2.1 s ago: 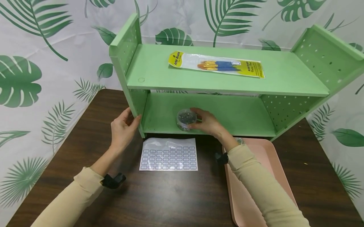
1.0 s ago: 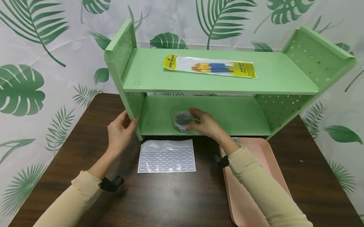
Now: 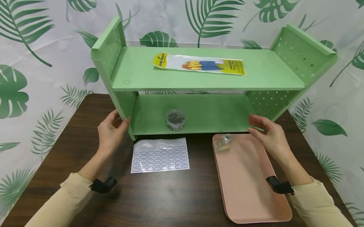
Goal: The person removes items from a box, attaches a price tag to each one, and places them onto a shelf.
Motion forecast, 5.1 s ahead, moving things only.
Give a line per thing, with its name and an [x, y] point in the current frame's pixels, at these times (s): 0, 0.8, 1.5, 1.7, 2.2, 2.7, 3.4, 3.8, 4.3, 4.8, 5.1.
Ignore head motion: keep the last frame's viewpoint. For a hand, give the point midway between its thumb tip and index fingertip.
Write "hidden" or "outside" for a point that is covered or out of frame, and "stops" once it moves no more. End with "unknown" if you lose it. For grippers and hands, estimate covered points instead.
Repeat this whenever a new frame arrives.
small glass perfume bottle: [224, 143] [224, 143] [224, 143] [224, 143] [224, 143] [226, 142] [226, 142] [228, 144] [213, 147] [182, 168] [175, 173]
left hand: [129, 113] [129, 114] [155, 148] [176, 150] [214, 142] [229, 136] [231, 138] [232, 135] [215, 138] [185, 160] [179, 168]
right hand: [250, 122] [265, 142] stops

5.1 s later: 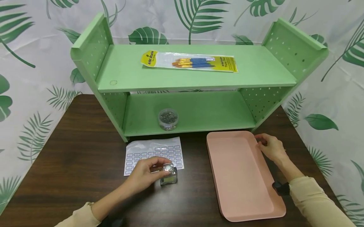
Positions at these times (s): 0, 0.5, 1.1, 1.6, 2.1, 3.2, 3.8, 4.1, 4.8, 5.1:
left hand: [172, 169] [168, 175] [165, 173] [128, 148] [129, 149] stops
right hand: [258, 141] [258, 141] [258, 141] [258, 141] [258, 141] [258, 141] [237, 131] [201, 137] [184, 143] [184, 143]

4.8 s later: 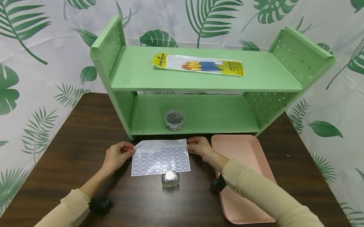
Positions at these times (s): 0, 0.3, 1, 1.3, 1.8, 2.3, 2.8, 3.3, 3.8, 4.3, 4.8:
white sheet of price labels: [161, 158] [160, 157] [163, 156] [165, 156] [167, 155] [171, 156] [172, 158] stops
left hand: [136, 149] [136, 149] [138, 147] [140, 146] [142, 144] [149, 142] [150, 141] [151, 140] [152, 139] [153, 139] [152, 142]
right hand: [189, 144] [189, 145] [193, 145] [196, 145] [198, 138] [177, 147] [176, 147] [180, 149] [177, 146] [178, 149] [181, 149]

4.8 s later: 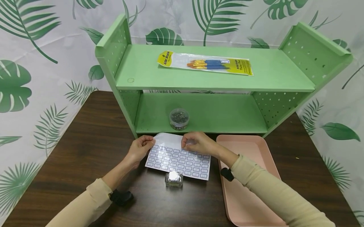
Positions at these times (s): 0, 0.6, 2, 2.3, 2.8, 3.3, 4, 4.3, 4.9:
white sheet of price labels: [179, 156] [170, 155] stops
small blue-bordered price sticker: [184, 148] [190, 146] [188, 158] [188, 160] [183, 167] [173, 185] stops
left hand: [156, 141] [147, 143] [188, 160] [186, 160] [180, 167] [170, 186] stops
right hand: [185, 149] [191, 143] [191, 157] [192, 157] [189, 169] [180, 188] [179, 185] stops

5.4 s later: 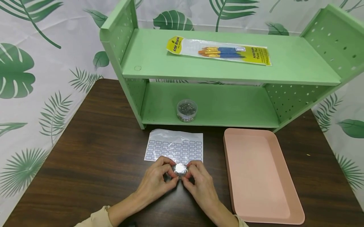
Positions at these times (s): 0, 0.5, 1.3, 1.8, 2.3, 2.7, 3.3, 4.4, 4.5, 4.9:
small glass perfume bottle: [180, 170] [180, 170] [180, 170] [180, 171] [182, 172] [184, 173] [189, 172] [200, 164] [202, 163] [213, 148]
small blue-bordered price sticker: [180, 177] [180, 177] [180, 178] [180, 178] [182, 176] [185, 175] [188, 173] [200, 167] [202, 165] [214, 149]
left hand: [177, 179] [177, 179] [176, 177] [179, 172] [181, 173] [183, 173] [179, 160] [131, 89] stops
right hand: [187, 178] [186, 175] [185, 173] [186, 174] [187, 174] [190, 173] [196, 171] [208, 165] [210, 164] [222, 148]

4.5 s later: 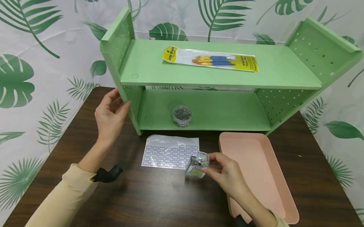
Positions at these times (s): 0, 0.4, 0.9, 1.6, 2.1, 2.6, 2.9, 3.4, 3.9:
small glass perfume bottle: [198, 165] [208, 150] [214, 131] [206, 116] [204, 114] stops
small blue-bordered price sticker: [198, 167] [209, 151] [215, 131] [207, 117] [205, 115] stops
right hand: [205, 166] [217, 150] [222, 130] [213, 113] [210, 112] [209, 111] [209, 111] [209, 112] [220, 115]

